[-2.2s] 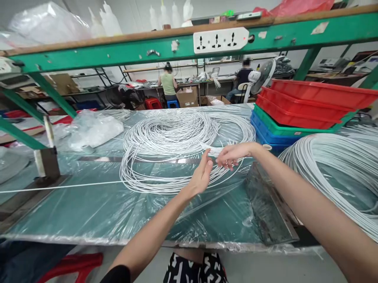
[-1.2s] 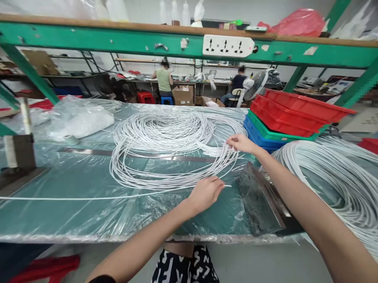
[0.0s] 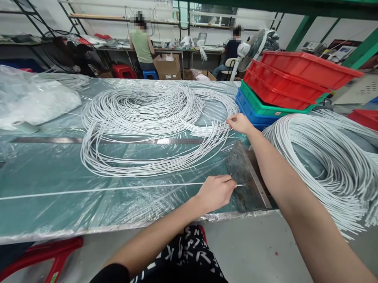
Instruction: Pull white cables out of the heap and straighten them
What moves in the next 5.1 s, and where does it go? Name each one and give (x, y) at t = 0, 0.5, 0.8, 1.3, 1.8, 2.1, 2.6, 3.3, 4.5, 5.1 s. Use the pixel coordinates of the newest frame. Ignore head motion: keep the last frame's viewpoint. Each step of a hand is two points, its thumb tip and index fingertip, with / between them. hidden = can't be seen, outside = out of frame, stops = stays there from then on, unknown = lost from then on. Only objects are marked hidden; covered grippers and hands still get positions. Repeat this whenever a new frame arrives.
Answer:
white cable: (109, 189) (106, 191) (102, 192) (110, 189) (110, 190) (109, 191) (108, 191) (106, 191) (93, 183) (122, 183)
left hand: (233, 186)/(232, 189) (234, 185)/(232, 189) (233, 186)/(232, 191) (233, 186)/(233, 189) (233, 186)/(233, 189) (233, 186)/(233, 189) (233, 186)/(233, 189) (232, 186)/(233, 190) (215, 137)/(214, 138) (120, 182)/(123, 184)
right hand: (227, 122)/(226, 125) (226, 122)/(225, 125) (226, 123)/(225, 126) (225, 124)/(225, 125) (224, 124)/(224, 127) (224, 125)/(224, 127) (223, 125)/(223, 127) (222, 126)/(224, 128) (213, 136)/(213, 139) (222, 127)/(223, 131)

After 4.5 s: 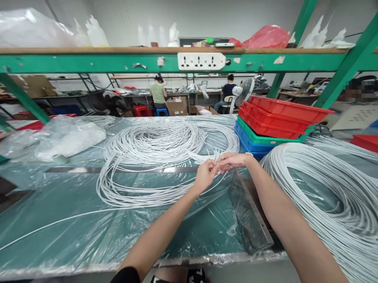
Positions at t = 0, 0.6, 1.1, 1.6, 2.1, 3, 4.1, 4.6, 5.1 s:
white cable: (112, 209) (133, 211) (161, 208) (151, 205) (159, 202) (158, 203) hidden hidden hidden
left hand: (219, 166)/(218, 167) (132, 209)/(134, 212) (125, 198)/(122, 204) (118, 183)/(110, 184) unknown
right hand: (216, 166)/(218, 168) (226, 156)/(227, 160) (231, 155)/(230, 157) (236, 154)/(234, 155) (227, 153)/(232, 142) (226, 156)/(227, 153) (227, 157)/(225, 157) (229, 162)/(229, 161) (229, 161)/(229, 162)

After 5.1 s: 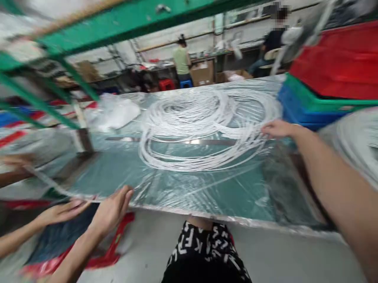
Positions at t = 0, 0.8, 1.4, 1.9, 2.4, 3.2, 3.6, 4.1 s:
white cable: (83, 197) (161, 173) (165, 170) (162, 170) stops
left hand: (136, 193)/(133, 198) (267, 184)/(264, 187) (272, 187)/(268, 192) stops

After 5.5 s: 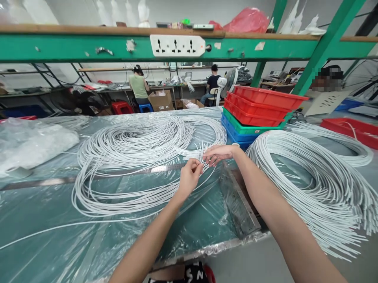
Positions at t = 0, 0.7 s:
white cable: (103, 222) (114, 217)
right hand: (202, 156)/(204, 159) (203, 143)/(207, 146)

